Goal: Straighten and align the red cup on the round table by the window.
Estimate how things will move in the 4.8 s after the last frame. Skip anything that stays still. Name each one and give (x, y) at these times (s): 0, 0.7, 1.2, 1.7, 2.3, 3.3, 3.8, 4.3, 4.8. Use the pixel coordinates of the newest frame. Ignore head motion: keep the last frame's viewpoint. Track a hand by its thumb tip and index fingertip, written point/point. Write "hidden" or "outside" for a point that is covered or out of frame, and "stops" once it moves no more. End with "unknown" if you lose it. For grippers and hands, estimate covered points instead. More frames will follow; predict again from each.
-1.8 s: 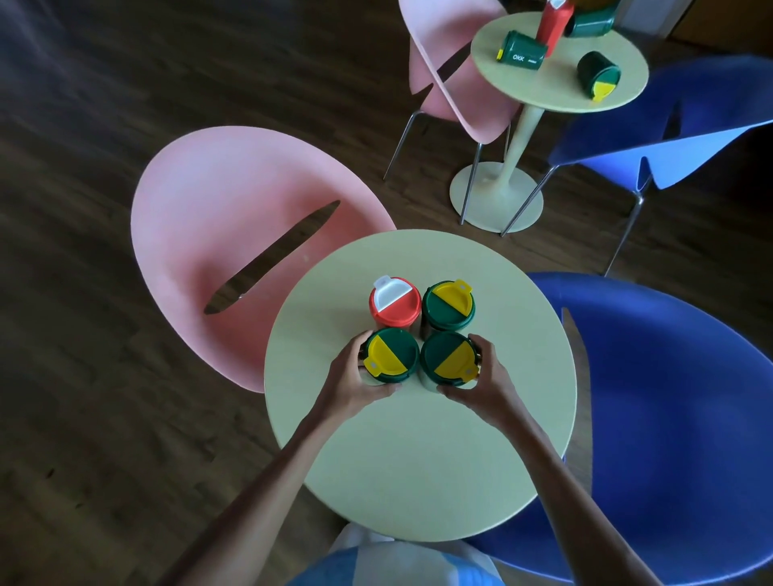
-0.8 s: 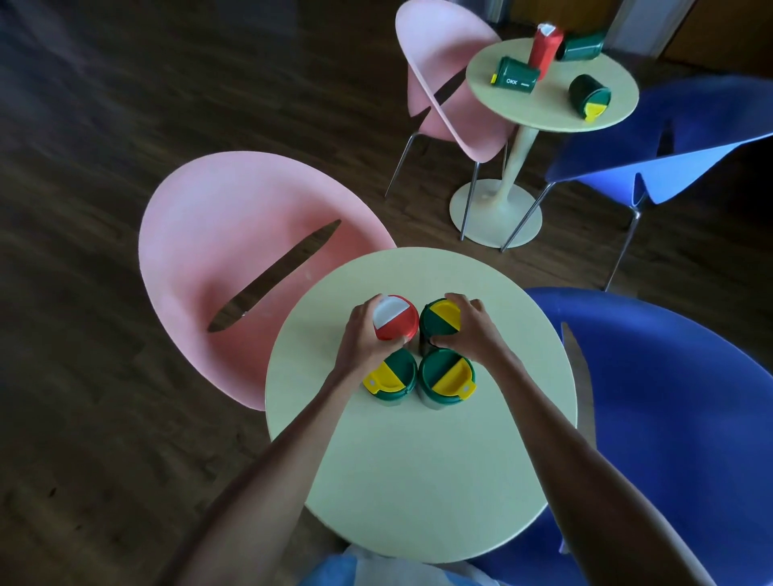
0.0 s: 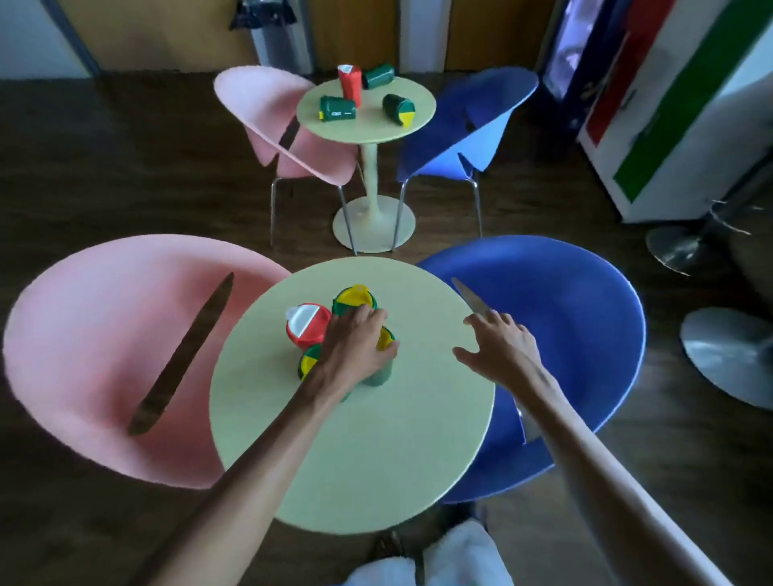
left hand: (398, 340)/(381, 320) outside outside outside outside outside outside outside outside
right hand: (456, 346)/(465, 317) outside outside outside outside outside outside outside outside

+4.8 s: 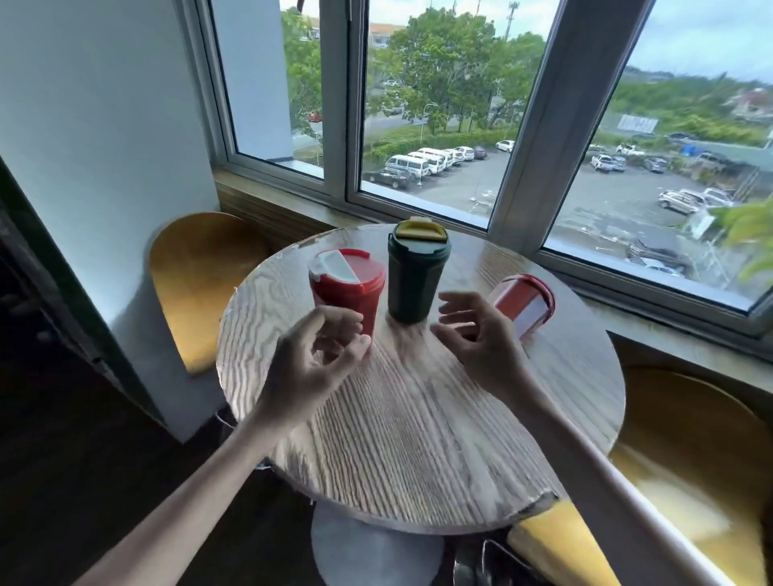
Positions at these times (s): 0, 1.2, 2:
red cup with white lid: (522, 307) (550, 265) (533, 326)
left hand: (367, 341)/(363, 322) (527, 304)/(518, 256) (516, 351)/(507, 298)
right hand: (431, 327)/(439, 297) (561, 265)/(578, 242) (551, 351)/(561, 306)

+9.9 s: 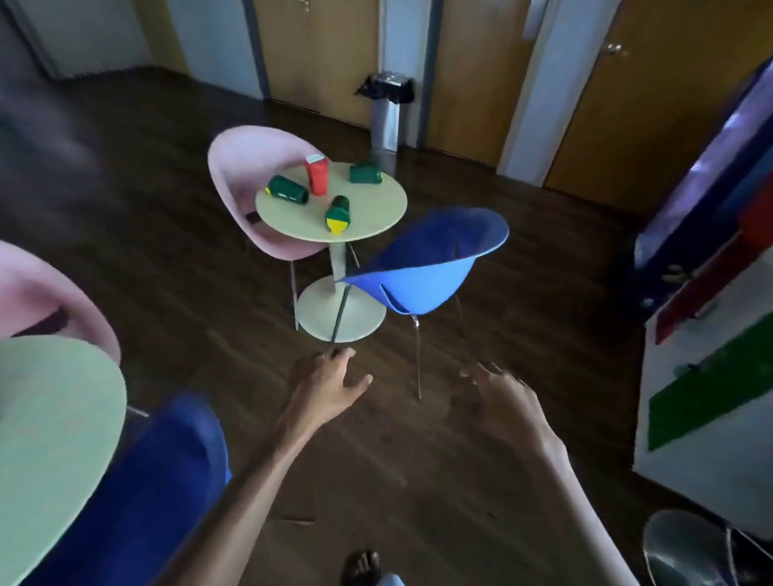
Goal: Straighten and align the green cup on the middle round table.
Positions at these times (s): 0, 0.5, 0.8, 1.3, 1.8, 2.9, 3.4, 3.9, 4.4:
green cup with yellow lid: (287, 190) (287, 190) (287, 190) (287, 190) (287, 190) (289, 178) (292, 172) (294, 190) (296, 193)
left hand: (372, 375)/(352, 356) (332, 266)/(316, 258) (320, 231)/(307, 229) (270, 201)/(261, 203) (279, 194)/(271, 195) (284, 168)/(271, 168) (285, 161)/(275, 151) (287, 185)/(281, 174) (284, 198)/(281, 190)
right hand: (453, 398)/(458, 367) (386, 261)/(386, 249) (358, 227)/(359, 218) (307, 198)/(312, 194) (307, 190)/(314, 188) (294, 191)/(305, 181) (298, 189)/(304, 182) (296, 201)/(302, 194) (307, 198)/(309, 192)

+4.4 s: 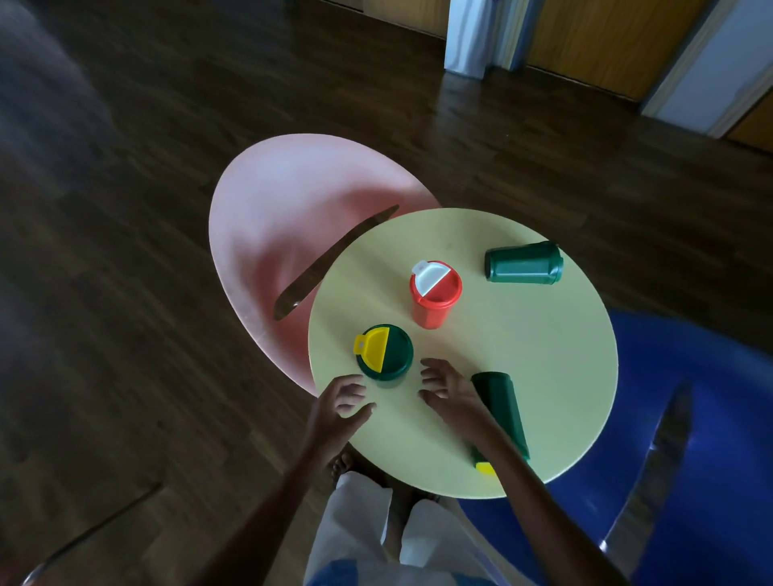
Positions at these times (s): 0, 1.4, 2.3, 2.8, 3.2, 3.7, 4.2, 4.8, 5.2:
green cup with yellow lid: (501, 417) (512, 397) (518, 386) (518, 386) (518, 386) (518, 386) (518, 386) (518, 386) (517, 380)
green cup with yellow lid: (524, 263) (524, 263) (536, 259) (520, 266) (561, 226) (552, 293) (563, 307) stops
left hand: (375, 409)/(365, 381) (507, 398)/(505, 363) (541, 266)/(537, 239) (503, 277)/(506, 250) (535, 247)/(537, 219) (531, 314)/(542, 280) (538, 330)/(545, 297) (471, 338)/(458, 313) (399, 387)/(377, 322)
right hand: (422, 393)/(421, 365) (535, 409)/(543, 384) (558, 288)/(559, 298) (548, 248)/(539, 278) (584, 217)/(586, 211) (566, 302)/(573, 270) (570, 334)/(581, 291) (538, 380)/(550, 353) (496, 402)/(542, 356)

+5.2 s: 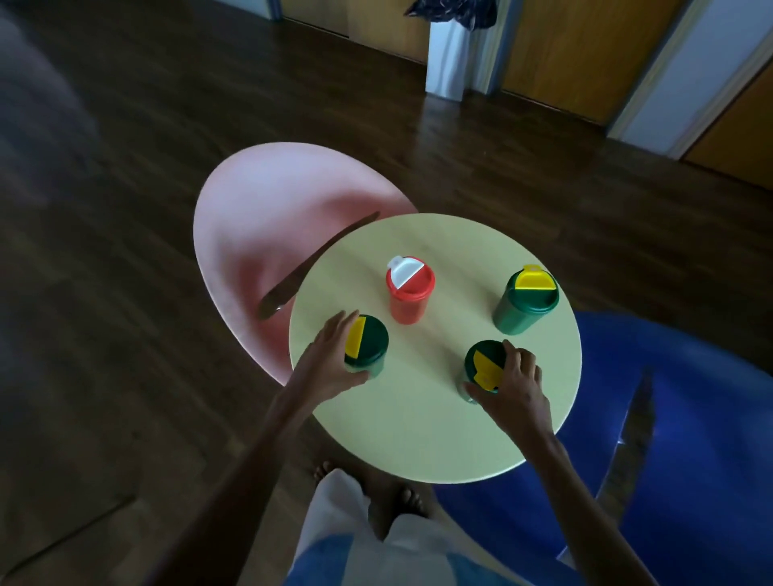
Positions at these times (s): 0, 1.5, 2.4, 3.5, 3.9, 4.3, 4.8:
green cup with yellow lid: (365, 344) (396, 331) (416, 329) stops
green cup with yellow lid: (487, 369) (453, 345) (471, 340) stops
green cup with yellow lid: (527, 301) (527, 301) (527, 301) (527, 301) (523, 297) (520, 300) (499, 283)
red cup with white lid: (409, 289) (409, 289) (409, 289) (409, 289) (415, 281) (416, 280) (428, 273)
left hand: (373, 372)/(354, 311) (408, 357)/(384, 311) (430, 356)/(411, 309) (414, 291)/(396, 263) (427, 293)/(407, 255) (432, 294)/(409, 254) (440, 298)/(421, 249)
right hand: (465, 385)/(507, 343) (440, 366)/(476, 318) (461, 362)/(490, 316) (521, 294)/(550, 271) (520, 310)/(541, 256) (509, 308)/(541, 268) (486, 297)/(511, 258)

